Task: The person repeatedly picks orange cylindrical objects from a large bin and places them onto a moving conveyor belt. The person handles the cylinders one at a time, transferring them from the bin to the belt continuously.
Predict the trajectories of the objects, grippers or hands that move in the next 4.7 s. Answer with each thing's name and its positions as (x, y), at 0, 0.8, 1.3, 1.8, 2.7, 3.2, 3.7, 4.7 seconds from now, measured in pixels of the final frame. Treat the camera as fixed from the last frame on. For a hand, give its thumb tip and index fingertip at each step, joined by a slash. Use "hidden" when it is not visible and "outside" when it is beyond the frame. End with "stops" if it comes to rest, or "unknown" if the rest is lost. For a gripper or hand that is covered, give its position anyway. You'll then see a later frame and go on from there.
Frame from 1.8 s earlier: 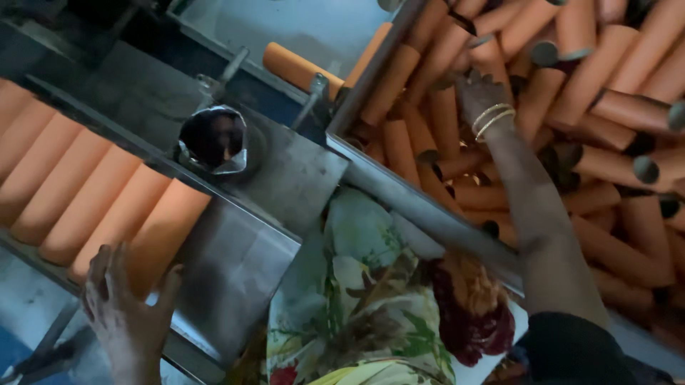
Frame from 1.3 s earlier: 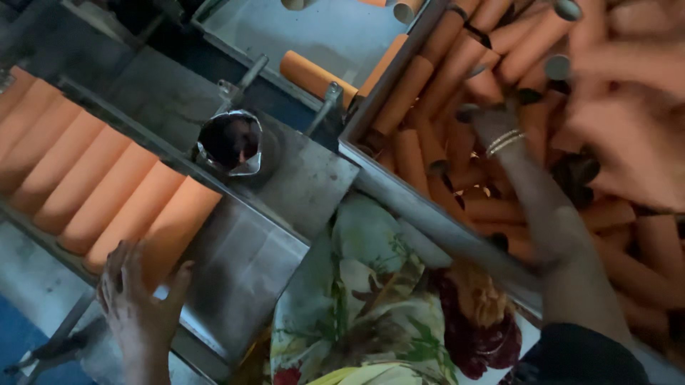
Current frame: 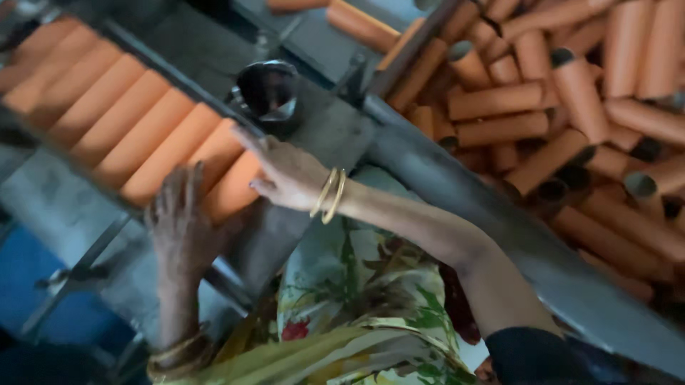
pair of orange tubes: (227, 171) (210, 162) (203, 154) (161, 110) stops
pair of orange tubes: (498, 114) (506, 125) (552, 58) (261, 180) (238, 171) (219, 152) (195, 151) (194, 113)
pair of orange tubes: (557, 80) (557, 80) (557, 80) (557, 80) (557, 80) (584, 86) (492, 110) (248, 172)
left hand: (243, 218)/(196, 163) (236, 208)/(194, 174) (226, 194)/(188, 166) (271, 230)/(210, 171) (238, 212)/(204, 167) (239, 205)/(199, 170) (240, 201)/(198, 169) (255, 218)/(216, 170)
right hand: (257, 181)/(245, 126) (531, 126)/(545, 117) (579, 80)/(586, 74) (299, 167)/(296, 157) (551, 101)/(556, 67) (571, 88)/(577, 80) unknown

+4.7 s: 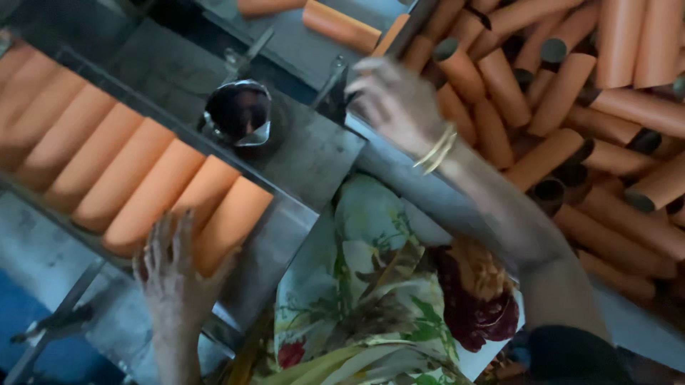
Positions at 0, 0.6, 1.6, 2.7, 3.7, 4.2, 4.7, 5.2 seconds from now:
pair of orange tubes: (219, 213) (204, 214) (180, 198) (180, 198) (180, 198) hidden hidden hidden
orange tube: (460, 71) (473, 79) (249, 223) (115, 172) stops
orange tube: hidden hidden hidden (338, 233) (222, 216) (187, 216) (150, 191) (150, 191)
pair of orange tubes: hidden hidden hidden hidden (485, 88) (475, 78) (214, 246) (234, 224)
left hand: (235, 255)/(186, 212) (229, 254)/(181, 219) (253, 261)/(221, 205) (312, 258)/(296, 211) (222, 244)/(182, 214) (203, 244)/(159, 223) (248, 274)/(184, 226) (246, 266)/(196, 222)
right hand: (363, 103)/(357, 93) (472, 85)/(475, 76) (474, 160)/(472, 137) (413, 174)/(400, 164) (486, 101)/(489, 86) (537, 89)/(534, 78) (261, 181)/(242, 178) (405, 70)/(399, 51)

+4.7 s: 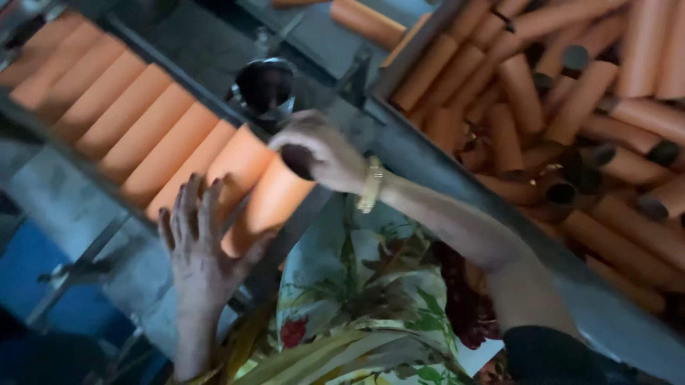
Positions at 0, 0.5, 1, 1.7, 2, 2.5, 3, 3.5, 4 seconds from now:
pair of orange tubes: (257, 187) (271, 178) (255, 165) (248, 160) (244, 157) (236, 151) stops
orange tube: hidden hidden hidden hidden (548, 57) (536, 80) (279, 205) (235, 194) (207, 184)
orange tube: hidden hidden hidden hidden hidden hidden (513, 125) (491, 130) (490, 139)
left hand: (270, 239)/(217, 184) (267, 234)/(226, 186) (259, 239)/(220, 200) unknown
right hand: (291, 151)/(275, 146) (438, 60)/(434, 41) (532, 101)/(528, 79) (529, 82)/(523, 59) (527, 85)/(525, 72) (572, 73)/(565, 60) (416, 163)/(409, 144) (488, 158)/(490, 150) (498, 151)/(499, 145)

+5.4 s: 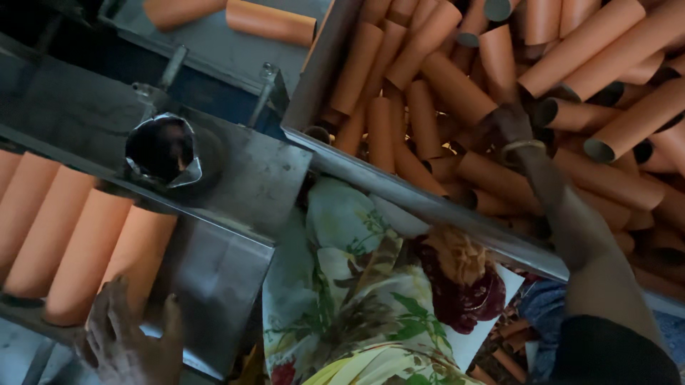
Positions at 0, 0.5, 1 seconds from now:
orange tube: (137, 260) (116, 265) (76, 297)
pair of orange tubes: (478, 77) (457, 78) (162, 304)
left hand: (169, 304)/(126, 291) (158, 298)/(113, 283) (98, 360)/(53, 337)
right hand: (492, 115)/(499, 105) (474, 86)/(471, 76) (244, 262)/(231, 249)

